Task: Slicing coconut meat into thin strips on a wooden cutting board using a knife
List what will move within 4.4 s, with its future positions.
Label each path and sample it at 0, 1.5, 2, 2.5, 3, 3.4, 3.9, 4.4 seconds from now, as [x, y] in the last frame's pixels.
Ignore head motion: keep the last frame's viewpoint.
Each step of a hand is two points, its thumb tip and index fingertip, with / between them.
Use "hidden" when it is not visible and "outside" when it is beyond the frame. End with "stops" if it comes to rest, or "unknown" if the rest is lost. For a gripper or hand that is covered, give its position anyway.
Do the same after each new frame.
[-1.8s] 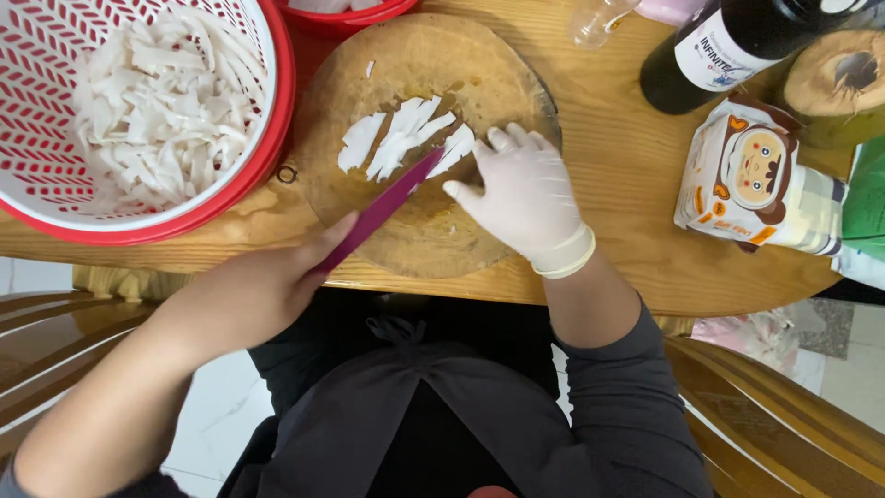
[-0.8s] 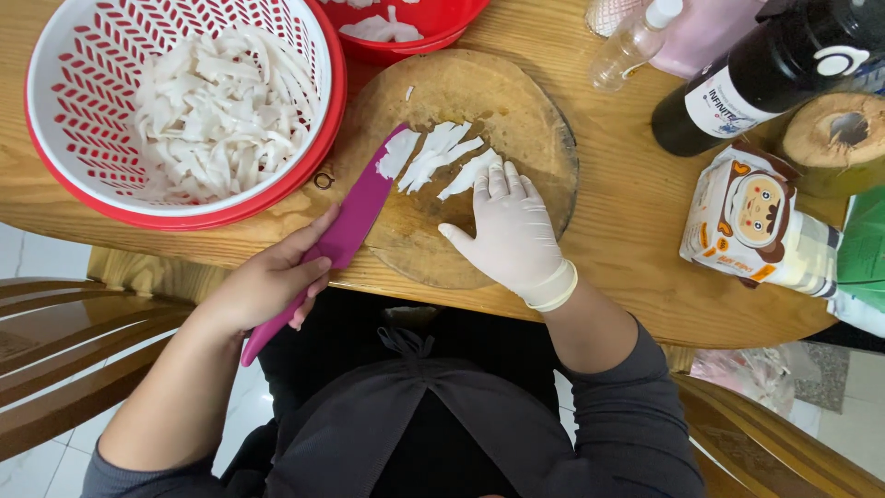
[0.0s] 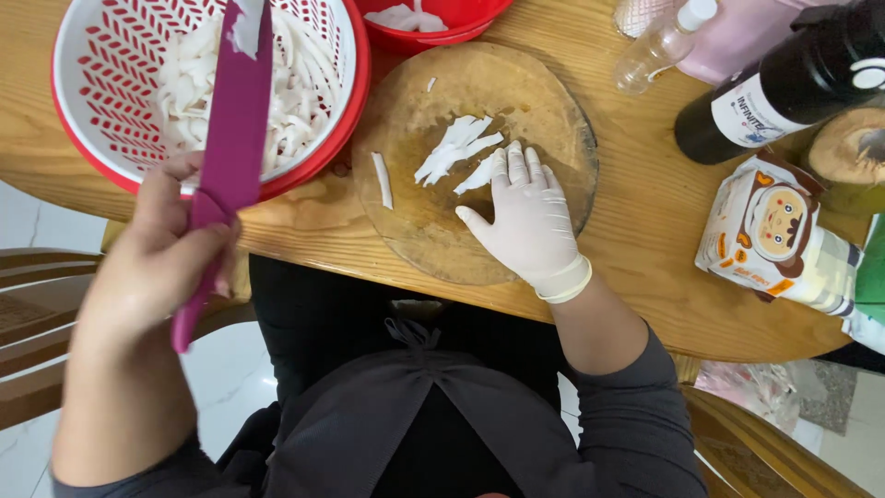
purple kitchen knife: [225, 173] [311, 192] [331, 196] [348, 210] [352, 210] [352, 209] [352, 206] [347, 213]
bunch of thin coconut strips: [455, 147] [455, 147] [433, 191] [452, 167] [451, 165] [448, 174] [450, 161] [466, 129]
narrow coconut sliver: [382, 180] [389, 217] hidden hidden hidden hidden hidden hidden
left hand: [228, 232]/[217, 163] [298, 256]/[304, 209] [311, 253]/[320, 209] [324, 242]/[346, 211] stops
right hand: [461, 210]/[502, 151] [387, 199]/[384, 203] [414, 196]/[417, 200] [472, 150]/[450, 145] [457, 187]/[436, 136] [463, 180]/[459, 158] [463, 173]/[464, 163] [479, 138]/[470, 140]

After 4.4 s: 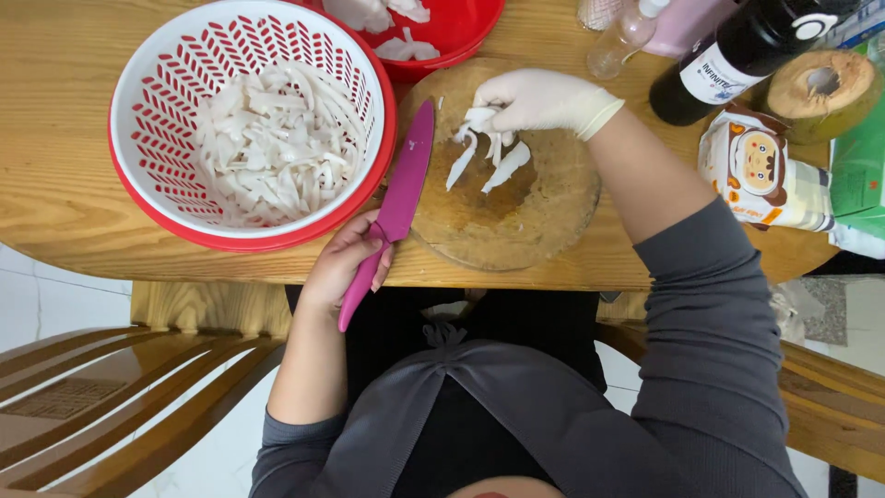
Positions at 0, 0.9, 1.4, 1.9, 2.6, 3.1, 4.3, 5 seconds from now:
purple kitchen knife: [396, 214] [391, 213] [397, 210] [403, 206] [406, 206] [405, 205] [394, 201] [389, 183]
tapered coconut strip: [507, 166] [507, 166] [507, 166] [520, 165] [520, 159] [500, 145] hidden hidden
large piece of coconut meat: outside outside outside outside outside outside outside [405, 8]
left hand: [382, 240]/[397, 212] [378, 243]/[391, 217] [383, 238]/[397, 212] [388, 235]/[401, 209] [391, 234]/[404, 204] [390, 234]/[402, 208] [382, 228]/[388, 201] [378, 207]/[379, 224]
right hand: [499, 125]/[491, 129] [435, 125]/[429, 134] [486, 146]/[489, 151] [532, 164]/[516, 153] [533, 143]/[523, 157] [511, 142]/[487, 151] outside outside

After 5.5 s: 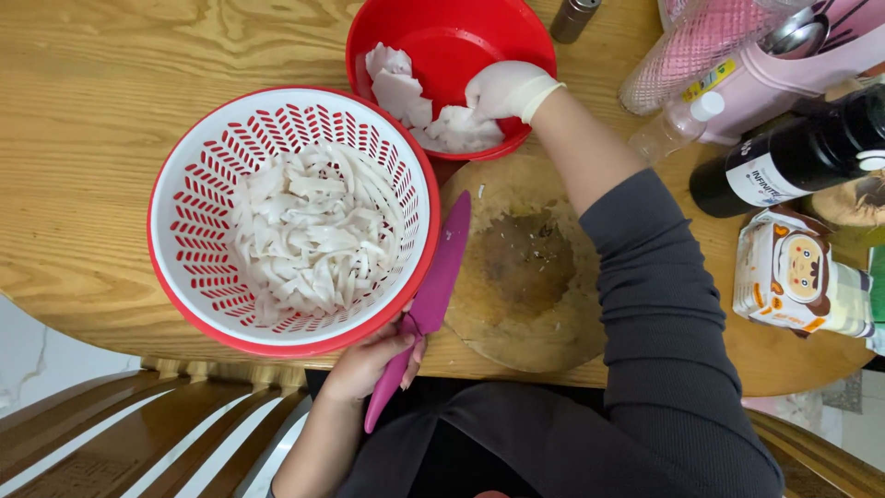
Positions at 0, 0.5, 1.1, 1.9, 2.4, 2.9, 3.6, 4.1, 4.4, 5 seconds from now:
purple kitchen knife: [429, 311] [429, 309] [433, 323] [440, 320] [484, 320] [497, 321] [503, 306] [527, 288] stops
large piece of coconut meat: [466, 126] [453, 125] [550, 194] [540, 258] [558, 261] stops
left hand: [414, 339]/[419, 314] [412, 342]/[420, 307] [416, 351]/[424, 324] [425, 351]/[436, 313] [481, 349]/[483, 308] [500, 344]/[499, 296] [500, 327]/[502, 277] [511, 341]/[520, 291] [509, 344]/[515, 292] [513, 317]/[521, 266]
right hand: [476, 123]/[487, 124] [451, 116]/[462, 114] [538, 172]/[548, 172] [529, 321]/[522, 263] [536, 349]/[524, 286] [543, 338]/[530, 282] [541, 337]/[530, 286] [545, 338]/[534, 289] stops

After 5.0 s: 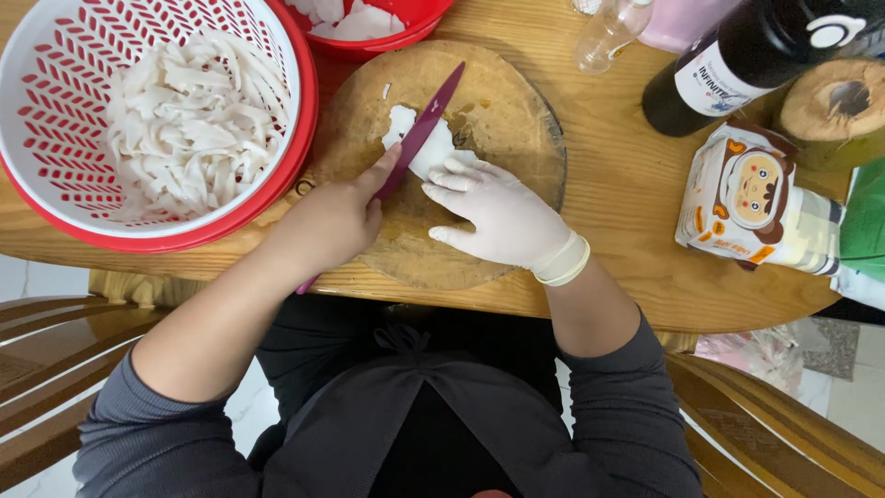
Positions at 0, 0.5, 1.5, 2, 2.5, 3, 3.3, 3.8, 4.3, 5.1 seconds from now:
purple kitchen knife: [391, 177] [391, 199] [394, 187] [402, 198] [427, 158] [411, 183] [415, 194] [424, 182] [423, 182] [412, 203]
large piece of coconut meat: [426, 144] [428, 149] [436, 154] [441, 156] [442, 154] [441, 156] [437, 151] [430, 151] stops
left hand: [375, 209]/[395, 157] [377, 226]/[396, 182] [382, 218]/[395, 161] [383, 233]/[402, 181] [399, 218]/[423, 157] [396, 219]/[413, 164] [395, 232]/[414, 175] [408, 212]/[424, 159] [400, 234]/[420, 175] [395, 241]/[412, 185]
right hand: [426, 236]/[422, 191] [434, 227]/[432, 188] [441, 223]/[440, 187] [449, 217]/[449, 186] [446, 218]/[447, 187] [452, 222]/[451, 190] [450, 221]/[450, 191] [460, 223]/[459, 198] [463, 217]/[466, 173] [456, 217]/[462, 170]

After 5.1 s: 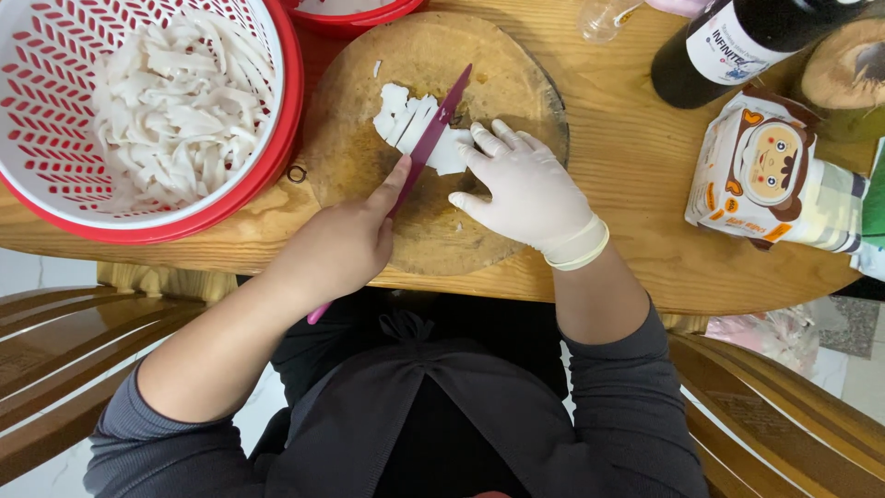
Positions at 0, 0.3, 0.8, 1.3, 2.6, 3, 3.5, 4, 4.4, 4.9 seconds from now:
purple kitchen knife: [405, 187] [413, 170] [403, 155] [420, 179] [439, 173] [422, 174] [326, 187] [349, 210] [362, 221] [367, 224]
large piece of coconut meat: [422, 131] [422, 131] [404, 117] [409, 126] stops
left hand: [388, 227]/[405, 168] [383, 233]/[404, 168] [379, 214]/[396, 150] [390, 235]/[412, 175] [416, 222]/[436, 157] [400, 210]/[414, 143] [314, 224]/[309, 153] [338, 240]/[337, 177] [348, 249]/[353, 187] [346, 254]/[357, 193]
right hand: [453, 201]/[459, 150] [453, 203]/[458, 150] [454, 202]/[460, 153] [455, 201]/[461, 152] [454, 202]/[466, 159] [461, 196]/[467, 157] [467, 204]/[467, 170] [455, 202]/[461, 154] [415, 195]/[415, 118] [429, 179]/[424, 93]

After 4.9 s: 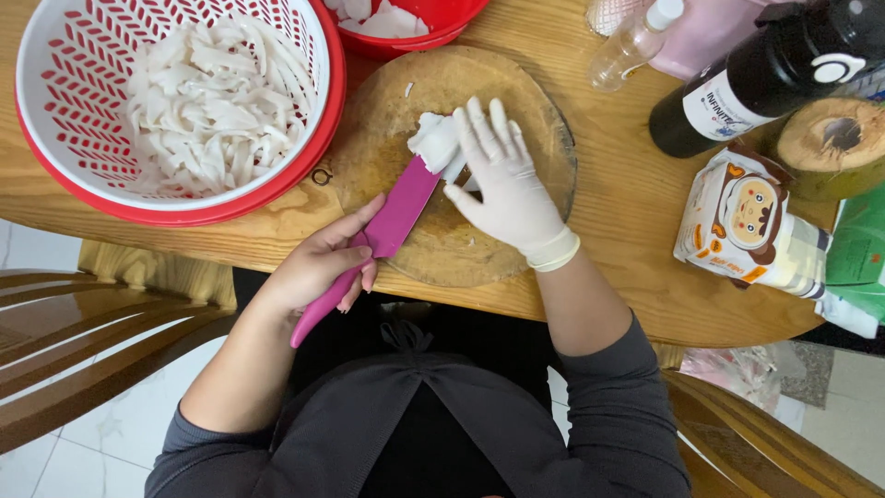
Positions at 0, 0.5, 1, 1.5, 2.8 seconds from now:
purple kitchen knife: [389, 228] [229, 172] [155, 155] [129, 193] [325, 214]
large piece of coconut meat: [438, 142] [224, 13] hidden hidden hidden
bunch of short coconut pieces: hidden [441, 148] [441, 148] hidden [429, 168]
narrow coconut sliver: hidden [325, 92] [325, 92] [327, 167] hidden
left hand: [365, 255]/[382, 199] [220, 238]/[208, 149] [172, 234]/[165, 155] [145, 253]/[125, 180] [306, 253]/[326, 214]
right hand: [448, 193]/[456, 115] [466, 159]/[491, 89] [451, 173]/[458, 115] [363, 154]/[331, 147] [413, 145]/[416, 155]

